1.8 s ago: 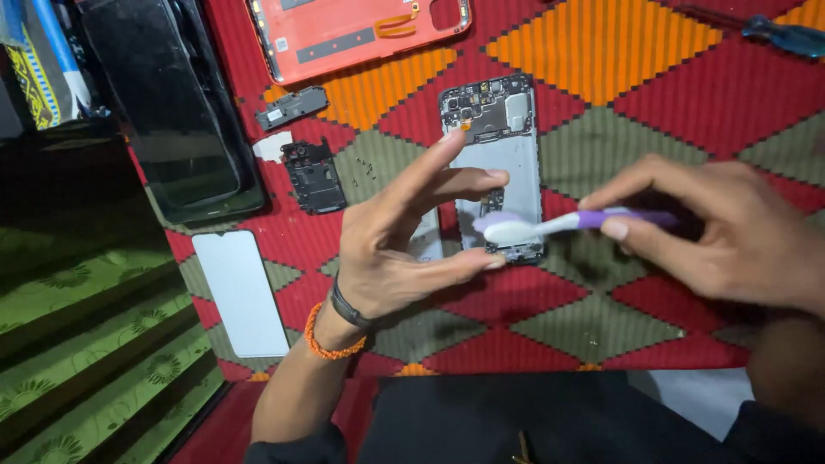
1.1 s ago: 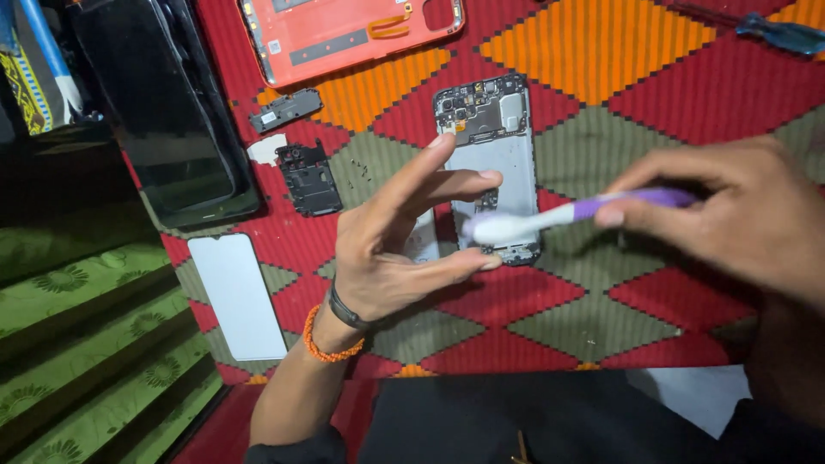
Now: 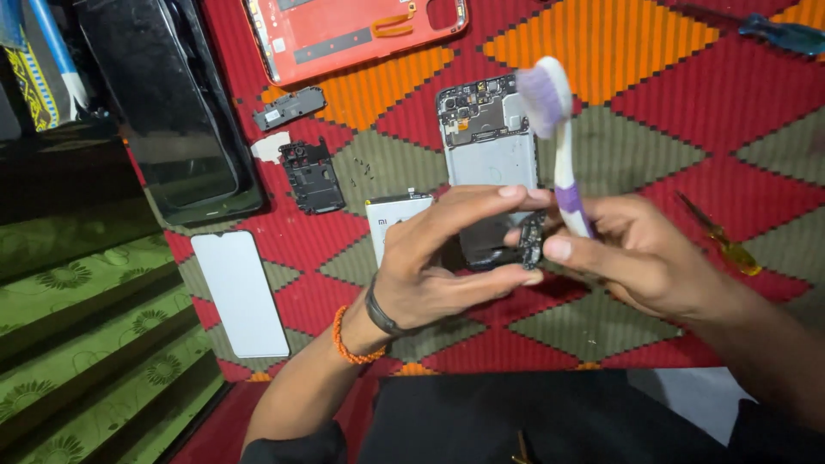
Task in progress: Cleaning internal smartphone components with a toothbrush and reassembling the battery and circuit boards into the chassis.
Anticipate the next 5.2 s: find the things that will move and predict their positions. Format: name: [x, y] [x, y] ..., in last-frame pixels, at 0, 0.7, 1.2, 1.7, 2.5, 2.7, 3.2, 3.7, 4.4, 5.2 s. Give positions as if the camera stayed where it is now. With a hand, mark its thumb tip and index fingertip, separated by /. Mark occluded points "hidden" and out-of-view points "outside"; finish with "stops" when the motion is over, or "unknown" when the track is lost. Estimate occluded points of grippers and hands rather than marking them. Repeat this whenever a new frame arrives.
purple and white toothbrush: [569, 197] [579, 201] [586, 200] [578, 199] [555, 241] [554, 230] [554, 238] [562, 229] [562, 242] [575, 188]
small black circuit board: [531, 240] [545, 276] [545, 278] [533, 266] [457, 212] [456, 205] [459, 204] [471, 209] [469, 214] [461, 218]
left hand: [539, 281]/[513, 191] [544, 326]/[535, 222] [548, 326]/[550, 238] [535, 323]/[531, 231] [449, 255]/[455, 167] [456, 259]/[453, 169] [465, 253]/[455, 163] [467, 272]/[463, 176] [466, 260]/[464, 176] [464, 262]/[457, 171]
right hand: [551, 250]/[513, 229] [548, 284]/[525, 268] [548, 284]/[539, 282] [555, 263]/[526, 234] [576, 249]/[552, 249] [581, 243]/[554, 244] [581, 254]/[555, 251] [589, 243]/[565, 239] [587, 249]/[561, 239] [599, 198]/[579, 192]

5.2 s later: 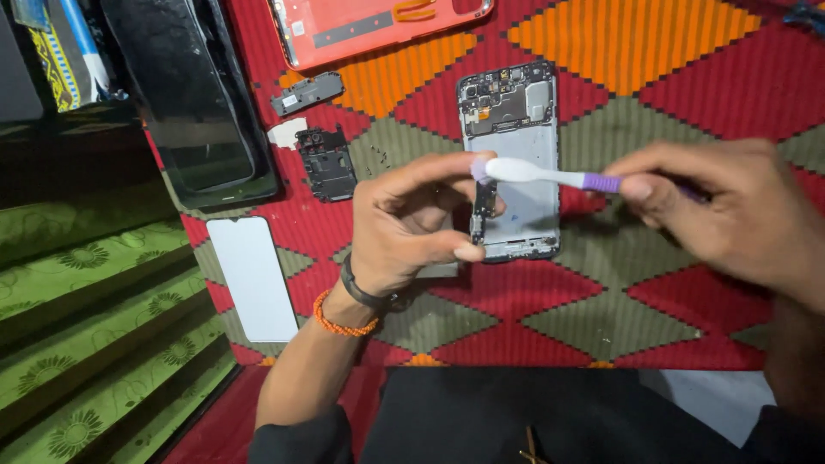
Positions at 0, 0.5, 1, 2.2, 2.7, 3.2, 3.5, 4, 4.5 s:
purple and white toothbrush: [601, 183] [592, 208] [593, 201] [599, 205] [606, 181] [726, 51] [680, 76] [650, 93] [650, 93]
small black circuit board: [483, 210] [478, 222] [479, 212] [489, 197] [489, 206] [492, 193] [520, 243] [518, 249] [523, 250]
left hand: [485, 256]/[481, 162] [483, 262]/[476, 167] [483, 253]/[473, 159] [494, 256]/[484, 162] [491, 252]/[484, 158] [502, 238]/[480, 153] [518, 257]/[536, 220] [533, 267]/[510, 217] [508, 235]/[523, 217]
right hand: [626, 193]/[604, 187] [624, 213]/[596, 214] [621, 214]/[595, 204] [630, 216]/[603, 203] [635, 191]/[611, 179] [759, 63]/[761, 63] [695, 87]/[714, 81] [542, 262]/[540, 227] [549, 242]/[554, 197]

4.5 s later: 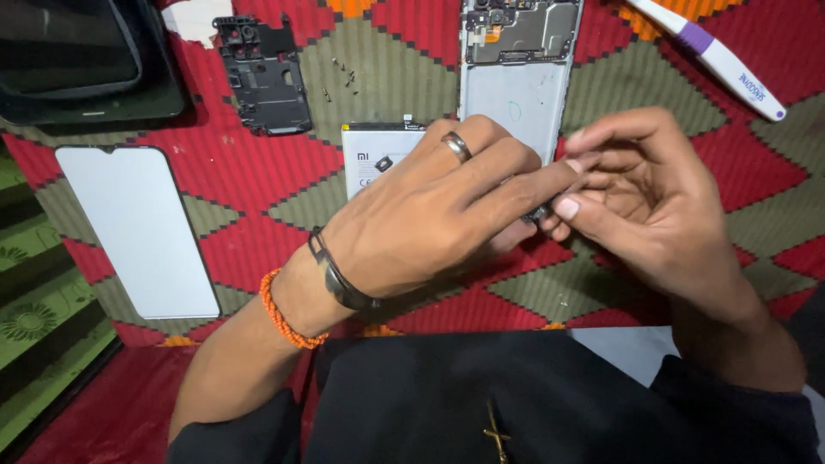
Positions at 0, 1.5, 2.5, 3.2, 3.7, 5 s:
small black circuit board: [540, 211] [587, 234] hidden [536, 147] [531, 138] [530, 139]
tiny black rubber cap: [383, 164] [383, 164] hidden [590, 155] [577, 173] [565, 160]
left hand: [530, 193]/[563, 171] [569, 249]/[582, 194] [581, 385]/[597, 363] [549, 179]/[531, 99] [544, 174]/[527, 93] [543, 175]/[522, 101]
right hand: [562, 204]/[577, 150] [600, 240]/[656, 182] [380, 173]/[384, 158] [591, 150]/[583, 146] [577, 168]/[576, 163] [576, 153]/[576, 157]

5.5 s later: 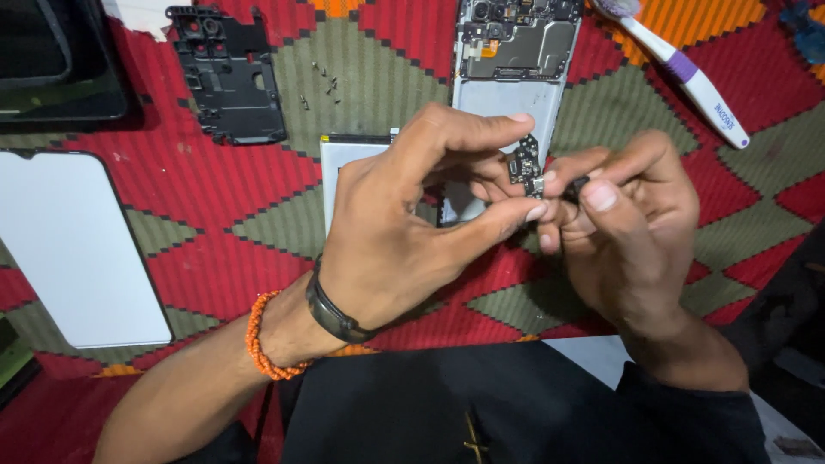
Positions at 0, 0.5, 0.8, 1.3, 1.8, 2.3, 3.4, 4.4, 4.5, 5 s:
small black circuit board: [527, 166] [529, 169] [530, 171] [530, 171] [530, 174] [533, 175] [540, 181] [533, 171] stops
tiny black rubber cap: [575, 188] [576, 184] [577, 189] [575, 210] [578, 169] [557, 189] hidden hidden hidden hidden
left hand: [535, 200]/[516, 127] [541, 208]/[519, 130] [544, 211]/[525, 129] [540, 209]/[523, 132] [541, 213]/[522, 134] [545, 219]/[529, 132] [545, 228]/[538, 138] [539, 213]/[527, 130] [542, 215]/[526, 128] [543, 227]/[529, 132]
right hand: [595, 185]/[607, 187] [569, 208]/[593, 174] [564, 214]/[595, 192] [556, 238]/[592, 216] [568, 180]/[594, 170] [550, 209]/[575, 178] [559, 207]/[575, 194] [555, 198]/[568, 180] stops

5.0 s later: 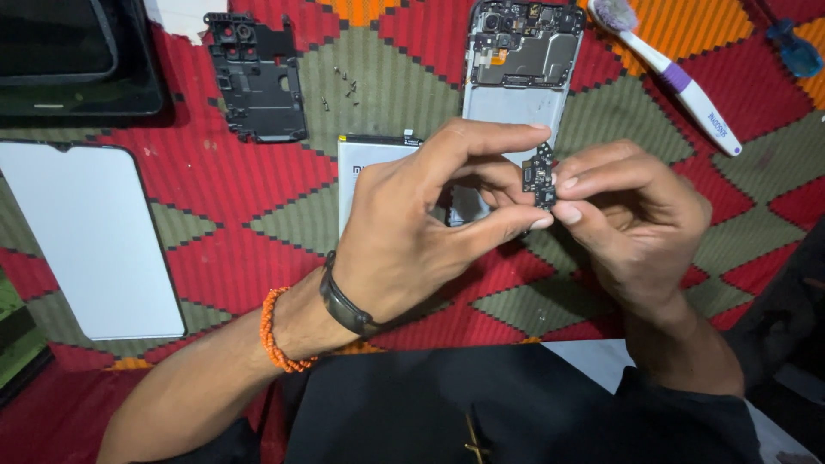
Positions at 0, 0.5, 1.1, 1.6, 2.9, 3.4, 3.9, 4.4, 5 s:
small black circuit board: [540, 175] [546, 184] [552, 195] [563, 194] [557, 214] [564, 223] [555, 204] [547, 214] [567, 193]
left hand: [549, 221]/[537, 132] [555, 233]/[547, 138] [558, 232]/[559, 154] [562, 235]/[582, 147] [571, 228]/[570, 206] [582, 241]/[589, 211] [567, 220]/[583, 181] [580, 235]/[590, 190] [568, 212]/[567, 199]
right hand: [554, 202]/[570, 188] [570, 207]/[579, 186] [568, 216]/[573, 197] [580, 220]/[585, 202] [574, 216]/[596, 209] [584, 217]/[611, 221] [572, 207]/[590, 191] [573, 214]/[580, 189] [576, 191]/[605, 186]

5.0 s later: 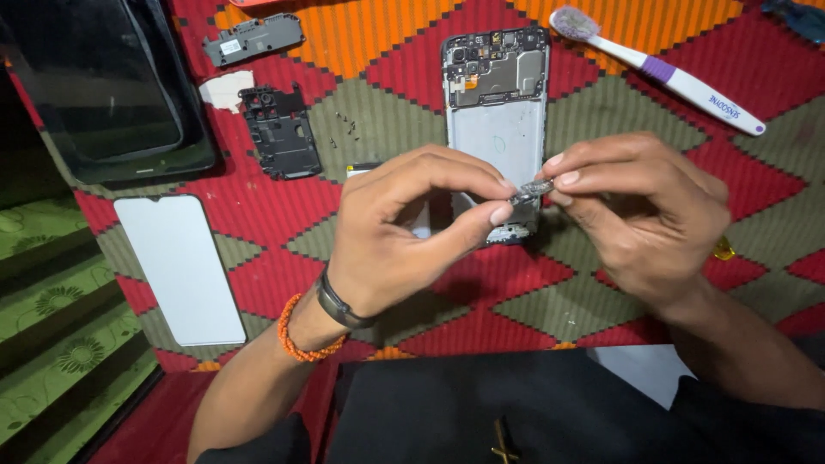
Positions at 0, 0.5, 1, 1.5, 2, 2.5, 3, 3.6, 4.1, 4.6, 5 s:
small black circuit board: [531, 192] [528, 212] [525, 229] [518, 227] [502, 243] [506, 237] [497, 236] [507, 231] stops
white Mi phone battery: [363, 171] [363, 171] [363, 171] [363, 171] [363, 171] [363, 171] [363, 171] [363, 171] [387, 219] [390, 217] [394, 208]
left hand: [510, 208]/[504, 196] [497, 233]/[505, 228] [499, 240]/[506, 215] [492, 230]/[493, 211] [474, 214]/[472, 198] [468, 197]/[461, 189] [468, 194]/[460, 186] [215, 227]/[262, 175] [382, 280]/[378, 192] [384, 276]/[388, 171] [393, 275]/[383, 219]
right hand: [544, 189]/[565, 182] [525, 213]/[539, 208] [552, 228]/[559, 210] [521, 242]/[528, 203] [511, 247]/[516, 225] [512, 247]/[515, 221] [513, 239]/[518, 230] [648, 154]/[645, 149] unknown

